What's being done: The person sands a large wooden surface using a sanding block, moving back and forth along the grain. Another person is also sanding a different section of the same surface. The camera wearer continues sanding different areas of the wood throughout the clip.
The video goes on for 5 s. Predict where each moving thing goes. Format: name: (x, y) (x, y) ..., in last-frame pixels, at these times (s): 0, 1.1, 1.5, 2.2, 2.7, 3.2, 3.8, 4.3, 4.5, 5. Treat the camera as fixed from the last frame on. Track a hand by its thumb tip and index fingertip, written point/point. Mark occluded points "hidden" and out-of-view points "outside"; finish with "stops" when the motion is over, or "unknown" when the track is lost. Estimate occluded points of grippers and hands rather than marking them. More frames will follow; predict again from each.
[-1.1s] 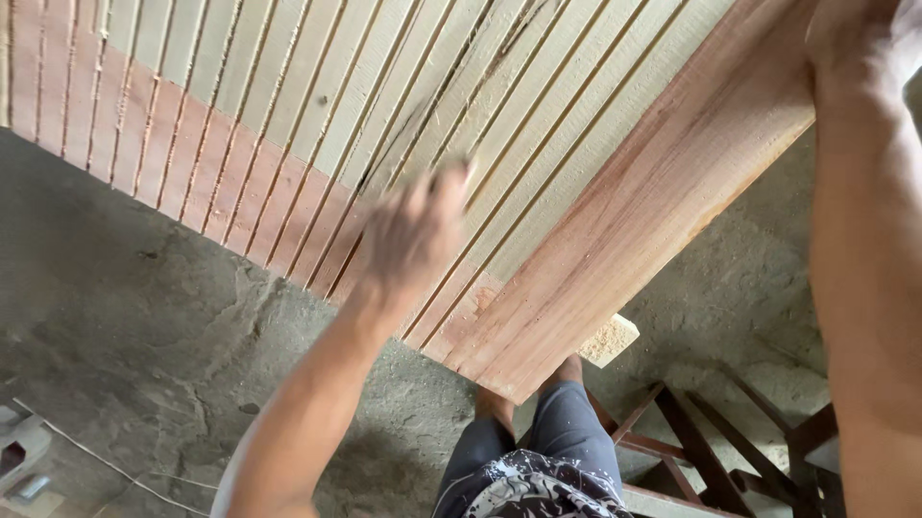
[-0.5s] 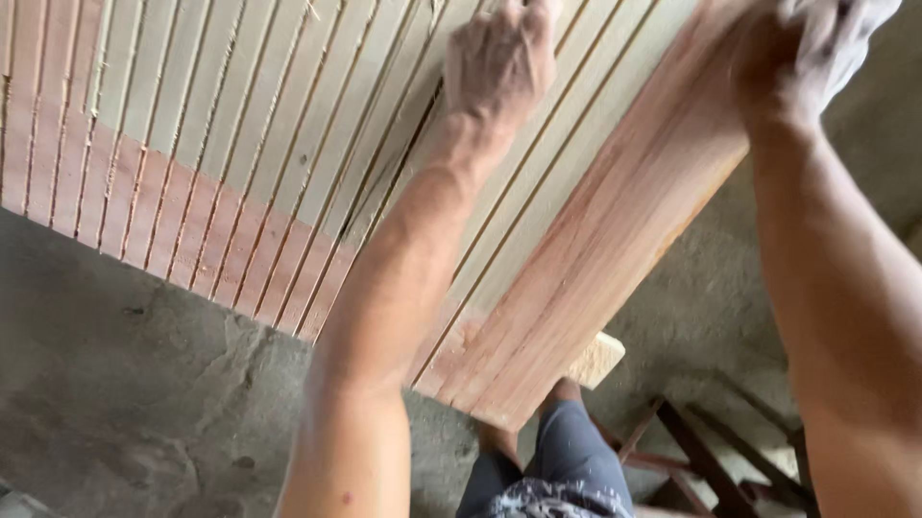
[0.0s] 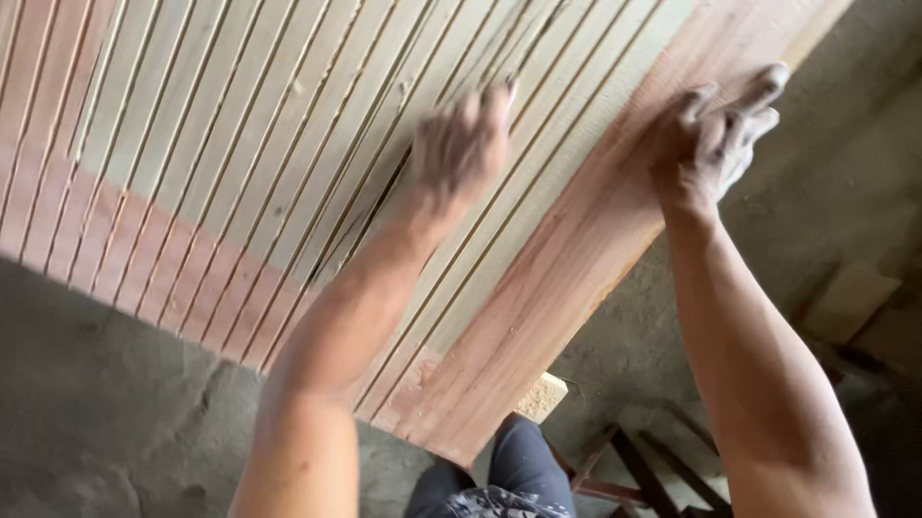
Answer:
small sandpaper-wrapped sanding block: (507, 89) (344, 366) (434, 170) (338, 384) hidden hidden (331, 390) (329, 332) (420, 218) outside
left hand: (495, 108)/(491, 106) (349, 371)/(347, 372) (424, 210)/(428, 186) (335, 393)/(326, 404) (409, 366)/(381, 314) (510, 186)/(487, 119) (331, 397)/(289, 373) (325, 356)/(322, 354) (414, 242)/(407, 240) outside
right hand: (705, 99)/(780, 71) (701, 87)/(775, 60) (694, 73)/(770, 45) (708, 90)/(788, 70) (701, 93)/(784, 75) (698, 96)/(775, 90) (695, 89)/(764, 98) (700, 92)/(773, 87) (706, 95)/(786, 68) (715, 75)/(817, 36)

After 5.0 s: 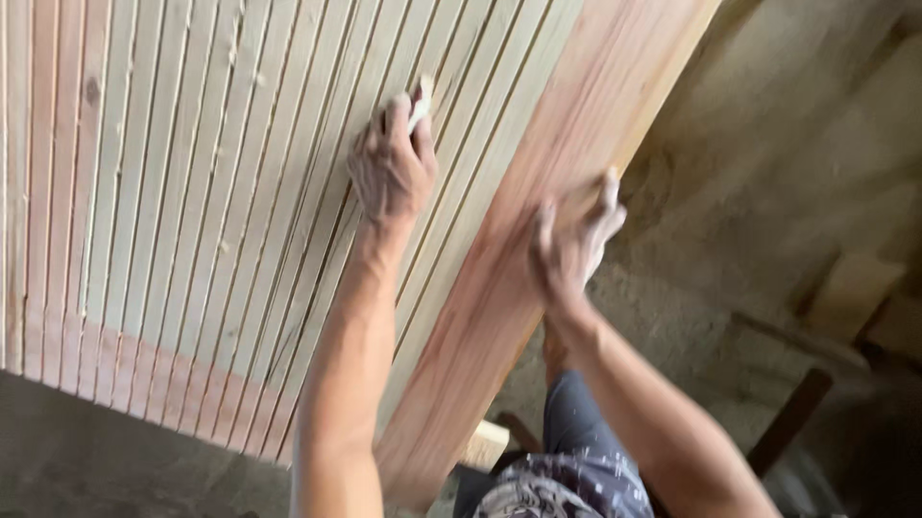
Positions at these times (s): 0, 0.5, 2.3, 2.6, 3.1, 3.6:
small sandpaper-wrapped sanding block: (419, 105) (436, 82) (445, 95) outside outside outside
left hand: (424, 111)/(411, 105) (436, 92)/(428, 106) (443, 87)/(443, 68) outside outside outside
right hand: (549, 198)/(621, 168) outside unknown

